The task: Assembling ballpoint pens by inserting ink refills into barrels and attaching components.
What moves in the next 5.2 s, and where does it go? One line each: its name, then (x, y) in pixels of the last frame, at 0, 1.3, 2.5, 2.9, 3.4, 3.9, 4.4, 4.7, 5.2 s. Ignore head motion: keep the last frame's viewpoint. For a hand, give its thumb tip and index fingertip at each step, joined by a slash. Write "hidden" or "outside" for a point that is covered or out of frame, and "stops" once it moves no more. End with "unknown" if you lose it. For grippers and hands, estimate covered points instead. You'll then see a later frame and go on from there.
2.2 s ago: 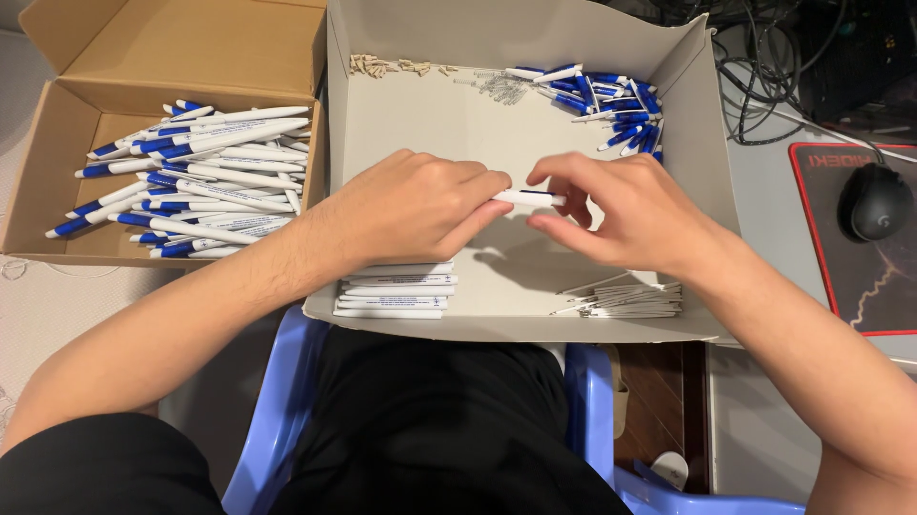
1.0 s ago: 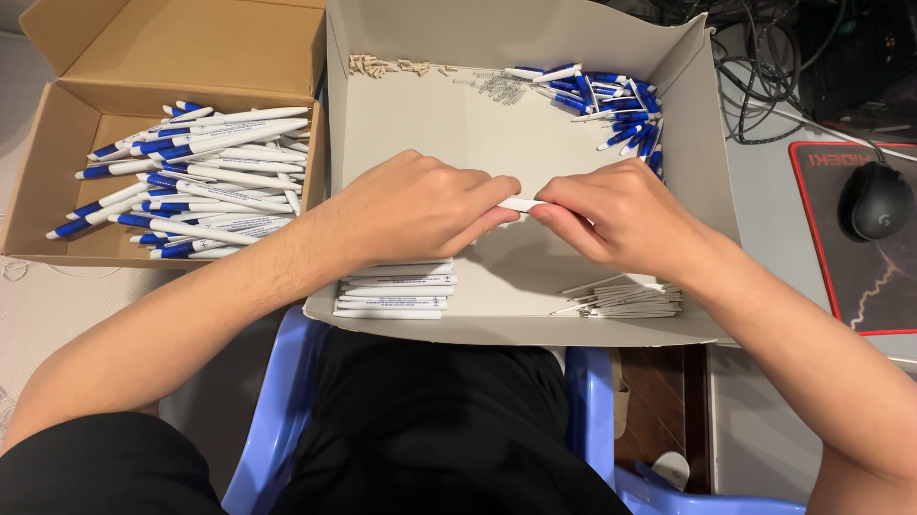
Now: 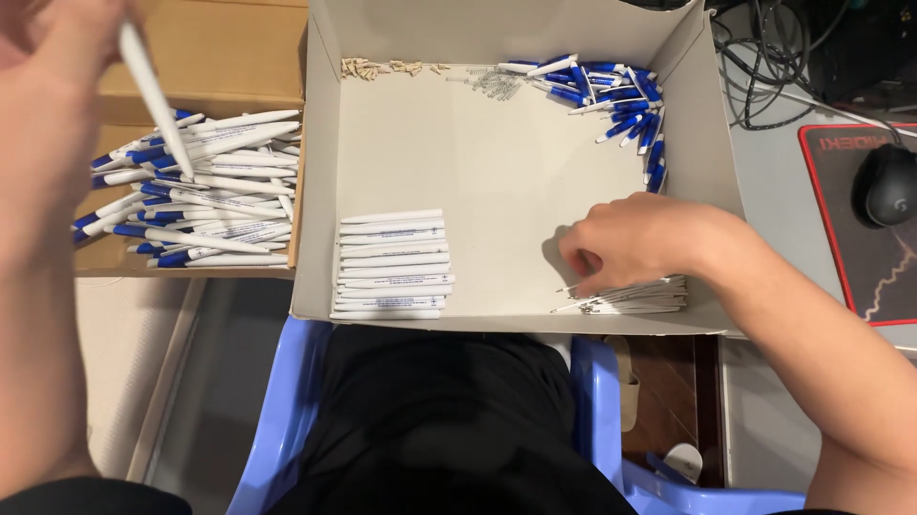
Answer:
thin white ink refill: hidden hidden (568, 196) (563, 144) (518, 180) (584, 177) (563, 211) stops
small metal spring: hidden hidden hidden hidden (441, 191) (453, 199) (474, 213) (479, 216) (492, 217)
left hand: outside/(96, 25) (200, 117)/(181, 106) (443, 73)/(436, 65) (422, 127)/(428, 134) (421, 191)/(424, 199) (434, 201)/(436, 209) (452, 212)/(452, 222) (457, 215)/(456, 225) (465, 217)/(465, 227)
right hand: (583, 291)/(602, 278) (572, 244)/(581, 240) (555, 193)/(554, 200) (568, 147)/(588, 154) (548, 174)/(526, 177) (545, 191)/(550, 186) (534, 222)/(545, 223) (535, 220)/(545, 224) (534, 221)/(537, 224)

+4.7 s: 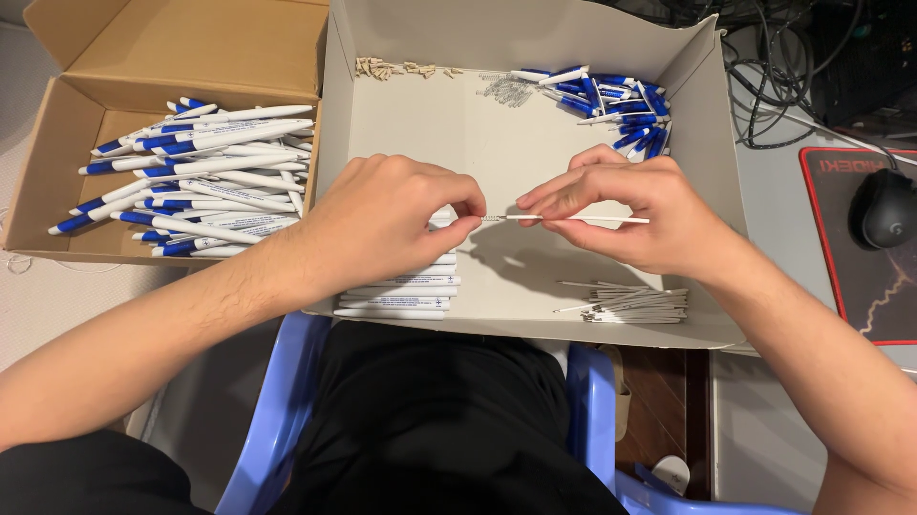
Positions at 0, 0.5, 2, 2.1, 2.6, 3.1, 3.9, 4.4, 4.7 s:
thin white ink refill: (573, 217) (573, 216) (565, 201) (565, 199) (564, 204) (566, 183) (539, 195) (515, 186) hidden
small metal spring: (491, 217) (505, 219) (523, 190) (521, 189) (520, 195) (524, 181) hidden hidden hidden
white pen barrel: (403, 215) (403, 215) (403, 215) (404, 214) (405, 213) (449, 182) (476, 199) (478, 199) (472, 162)
left hand: (470, 216)/(468, 225) (478, 218)/(477, 228) (413, 199)/(417, 195) (406, 210)/(410, 208) (401, 208)/(419, 202) (450, 185)/(463, 176) (469, 207)/(476, 200) (472, 203)/(484, 199) (460, 179)/(464, 171)
right hand: (548, 224)/(558, 228) (547, 225)/(550, 228) (554, 197)/(542, 202) (554, 198)/(543, 203) (555, 200)/(544, 205) (559, 179)/(542, 184) (553, 197)/(525, 187) (556, 197)/(525, 152) (606, 153)/(589, 140)

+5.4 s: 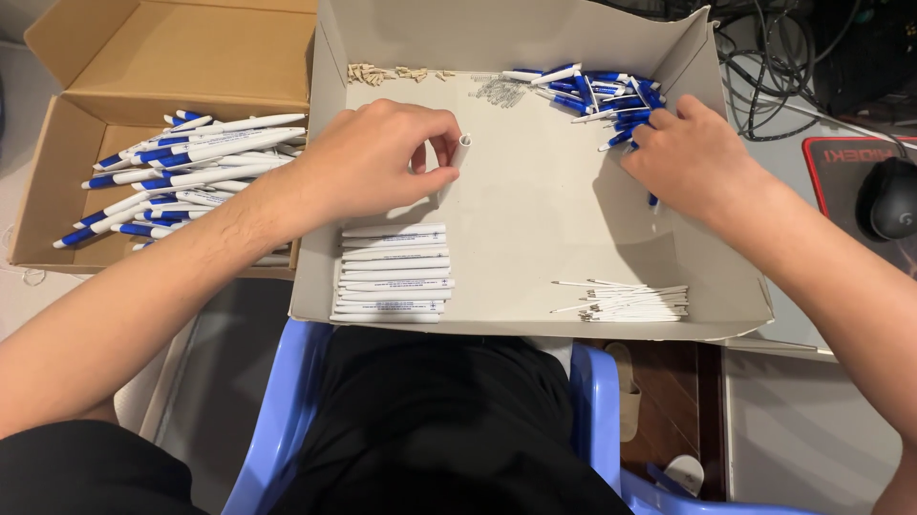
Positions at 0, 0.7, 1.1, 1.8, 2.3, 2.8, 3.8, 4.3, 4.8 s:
white pen barrel: (458, 153) (459, 163) (473, 164) (513, 155) (516, 157) (514, 160) (519, 136) (513, 165) (505, 162)
blue pen top with white clip: hidden hidden (571, 153) (529, 205) (528, 193) (529, 197) (531, 175) (526, 195) (520, 207)
left hand: (447, 171)/(444, 170) (448, 176)/(449, 172) (458, 178)/(469, 170) (507, 174)/(496, 171) (362, 54)/(376, 59) (356, 60)/(362, 76) (483, 150)/(489, 145) (496, 182)/(504, 189) (509, 210)/(503, 196)
right hand: (679, 159)/(660, 171) (635, 158)/(631, 160) (574, 159)/(564, 138) (524, 224)/(514, 213) (522, 212)/(514, 200) (526, 211)/(516, 203) (525, 193)/(524, 181) (517, 213)/(520, 199) (507, 227)/(512, 210)

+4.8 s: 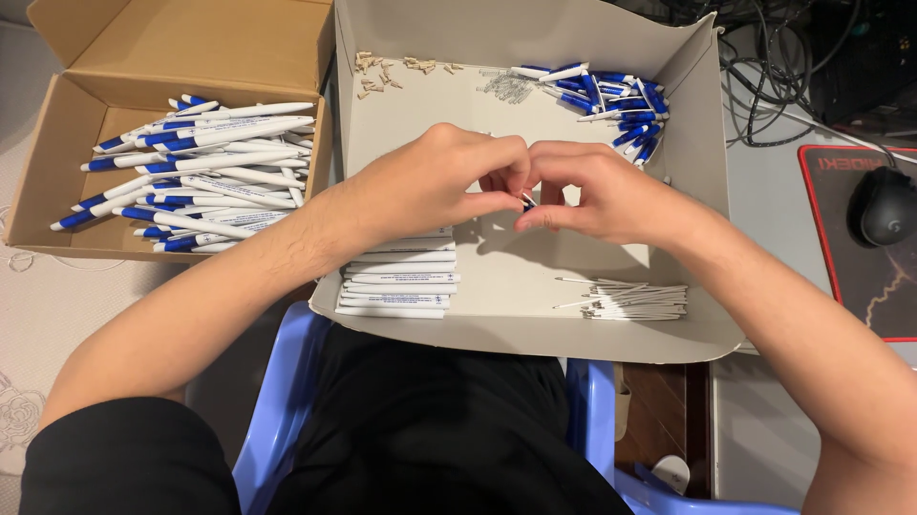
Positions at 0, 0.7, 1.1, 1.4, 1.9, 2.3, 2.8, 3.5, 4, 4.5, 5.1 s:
white pen barrel: (516, 159) (505, 154) (504, 150) (518, 164) (519, 152) (504, 149) (463, 149) (473, 228) stops
blue pen top with white clip: (529, 203) (532, 201) (532, 199) (537, 192) (545, 201) (567, 164) (582, 167) (539, 222) stops
small beige plastic plunger: (523, 197) (528, 198) (530, 196) (537, 191) (545, 199) hidden hidden hidden hidden hidden hidden
left hand: (518, 206)/(514, 191) (525, 200)/(518, 207) (519, 192)/(519, 204) (521, 152)/(513, 158) (522, 152)/(520, 156) (504, 157)/(516, 156) (470, 160)/(475, 142) (481, 235)/(489, 229) (484, 242)/(492, 235) (478, 236)/(484, 231) (479, 241)/(480, 238)
right hand: (515, 223)/(521, 206) (516, 222)/(523, 205) (512, 220)/(523, 204) (522, 221)/(531, 194) (530, 228)/(540, 201) (554, 183)/(562, 173) (595, 174)/(563, 171) (546, 232)/(525, 215) (545, 237)/(519, 218) (547, 228)/(525, 218) (549, 228)/(525, 215)

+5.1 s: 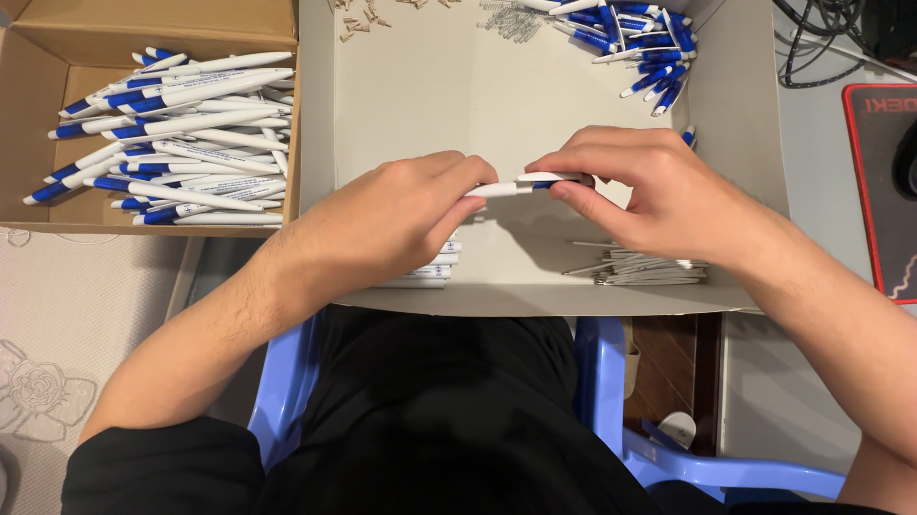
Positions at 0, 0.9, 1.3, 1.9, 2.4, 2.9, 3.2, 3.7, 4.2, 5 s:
white pen barrel: (473, 192) (483, 203) (491, 198) (505, 202) (497, 194) (504, 201) (498, 197) (505, 206) (494, 206) (496, 212)
blue pen top with white clip: (547, 182) (541, 198) (550, 191) (537, 198) (536, 193) (539, 199) (543, 191) (536, 202) (537, 200) (534, 209)
left hand: (478, 205)/(480, 202) (480, 221)/(512, 195) (494, 212)/(502, 198) (499, 217)/(529, 190) (499, 210)/(514, 189) (500, 213)/(512, 197) (500, 212)/(506, 199) (489, 222)/(529, 189) (503, 228)/(522, 195) (499, 228)/(505, 209)
right hand: (557, 188)/(530, 174) (546, 212)/(540, 183) (546, 210)/(543, 183) (555, 193)/(551, 207) (548, 203)/(541, 187) (552, 196)/(547, 205) (549, 208)/(539, 189) (551, 205)/(559, 211) (551, 201)/(574, 213) (547, 205)/(568, 212)

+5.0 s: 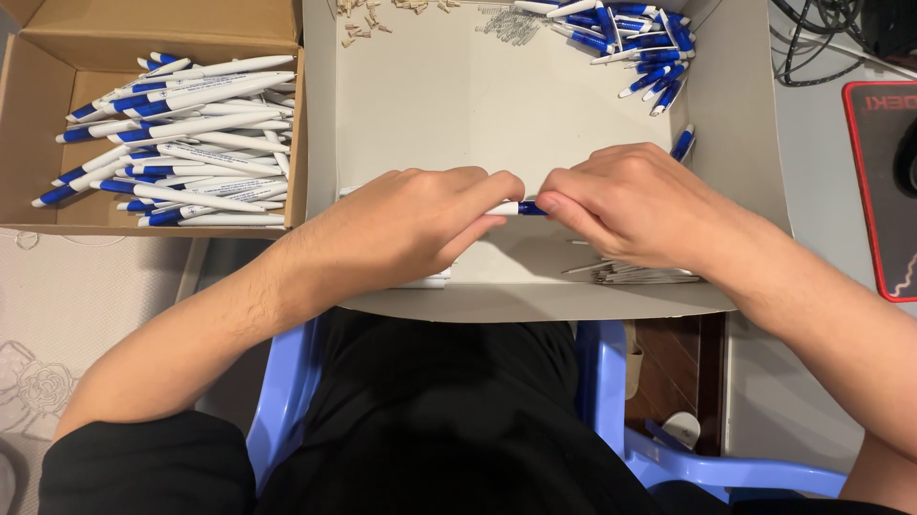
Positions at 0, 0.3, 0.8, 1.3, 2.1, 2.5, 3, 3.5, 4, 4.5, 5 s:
white pen barrel: (496, 210) (495, 204) (499, 199) (494, 207) (497, 203) (495, 208) (486, 201) (493, 205) (480, 183) (185, 48) (134, 86)
blue pen top with white clip: (533, 207) (539, 199) (533, 200) (527, 206) (538, 201) (532, 202) (535, 197) (537, 200) (537, 175) (284, 95) outside
left hand: (498, 226)/(504, 207) (500, 223)/(498, 209) (498, 218)/(500, 210) (500, 222)/(504, 202) (499, 219)/(518, 193) (501, 227)/(496, 208) (497, 224)/(515, 182) (487, 219)/(515, 191) (484, 195)/(508, 169) outside (34, 23)/(71, 57)
right hand: (546, 203)/(567, 210) (543, 210)/(544, 196) (535, 219)/(536, 185) (540, 203)/(568, 206) (537, 212)/(545, 188) (538, 208)/(582, 206) (542, 199)/(570, 198) (531, 206)/(564, 192) (552, 205)/(563, 165) (561, 172)/(569, 173) (565, 174)/(566, 174)

